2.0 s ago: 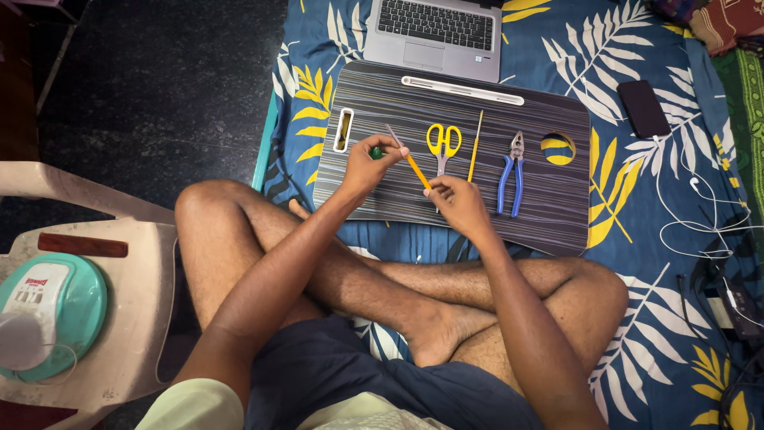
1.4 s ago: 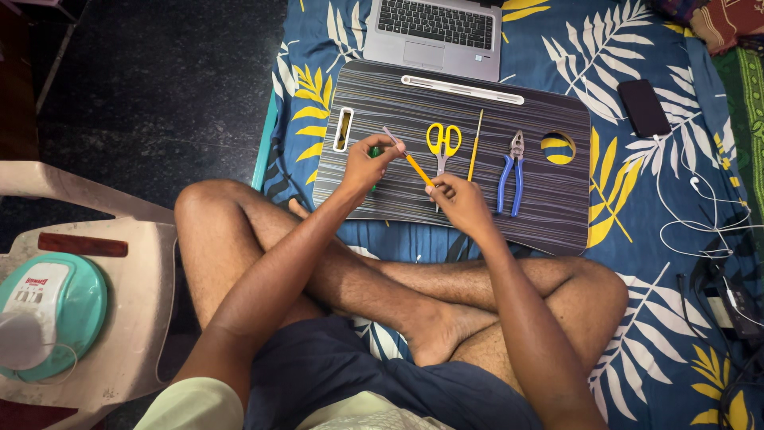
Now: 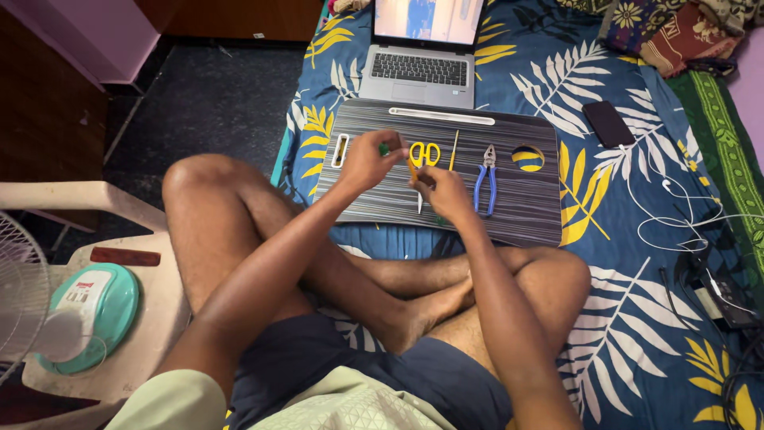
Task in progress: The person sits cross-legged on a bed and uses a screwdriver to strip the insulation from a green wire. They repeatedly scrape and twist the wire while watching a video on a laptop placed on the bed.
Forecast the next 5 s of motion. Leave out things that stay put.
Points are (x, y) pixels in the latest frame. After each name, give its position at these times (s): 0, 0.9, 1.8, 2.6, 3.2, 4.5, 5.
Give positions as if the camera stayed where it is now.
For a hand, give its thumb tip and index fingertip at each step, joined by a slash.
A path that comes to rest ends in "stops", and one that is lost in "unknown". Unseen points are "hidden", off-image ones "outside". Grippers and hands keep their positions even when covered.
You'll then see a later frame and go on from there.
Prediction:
screwdriver shaft with yellow sleeve: (413, 171) (410, 167) (407, 164) (404, 162) (397, 163) (396, 97) (403, 147)
green screwdriver handle: (382, 153) (362, 154) (356, 162) (347, 173) (343, 164) hidden (346, 175)
left hand: (408, 152)/(403, 147) (384, 155)/(381, 158) (380, 156)/(373, 169) (372, 152)/(368, 170) (366, 144)/(361, 165) (343, 73)/(345, 102) (364, 137)/(362, 155)
right hand: (411, 184)/(416, 178) (433, 176)/(435, 175) (446, 167)/(440, 164) (447, 164)/(441, 169) (436, 165)/(429, 174) (397, 286)/(420, 305) (401, 275)/(417, 289)

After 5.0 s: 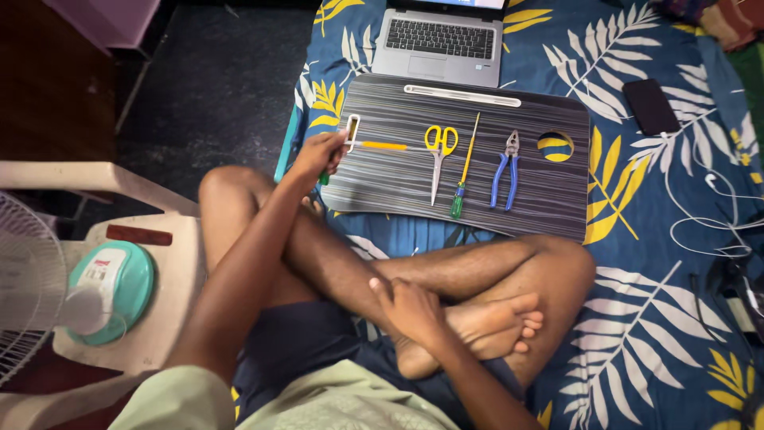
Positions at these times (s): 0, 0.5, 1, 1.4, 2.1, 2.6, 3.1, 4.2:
screwdriver shaft with yellow sleeve: (384, 146) (384, 171) (379, 167) (376, 167) (377, 159) (383, 154) (389, 172) (384, 188)
green screwdriver handle: (325, 174) (326, 182) (324, 183) (322, 184) (320, 185) (328, 183) (330, 190) (324, 200)
left hand: (343, 134)/(341, 153) (353, 150)/(348, 169) (353, 140)/(349, 162) (348, 147)/(343, 167) (339, 148)/(337, 167) (343, 143)/(342, 164) (354, 152)/(351, 174) (354, 170)/(351, 182)
right hand: (376, 285)/(393, 294) (389, 221)/(403, 219) (390, 169)/(397, 180) (391, 171)/(401, 176) (541, 183)/(568, 197) (539, 197)/(558, 209) (433, 177)/(448, 163) (386, 196)/(387, 190)

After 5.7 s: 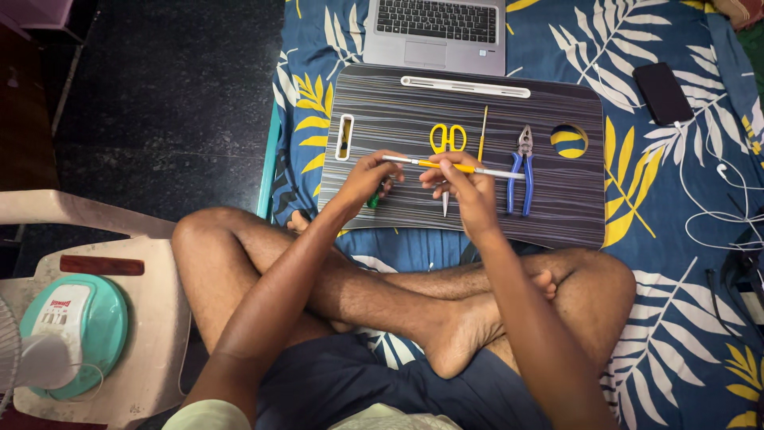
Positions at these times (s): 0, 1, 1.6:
screwdriver shaft with yellow sleeve: (448, 166) (435, 180) (401, 195)
left hand: (395, 168)/(405, 161) (394, 152)/(408, 157) (398, 167)/(409, 172)
right hand: (449, 163)/(434, 160) (431, 189)/(421, 175) (400, 199)/(395, 194)

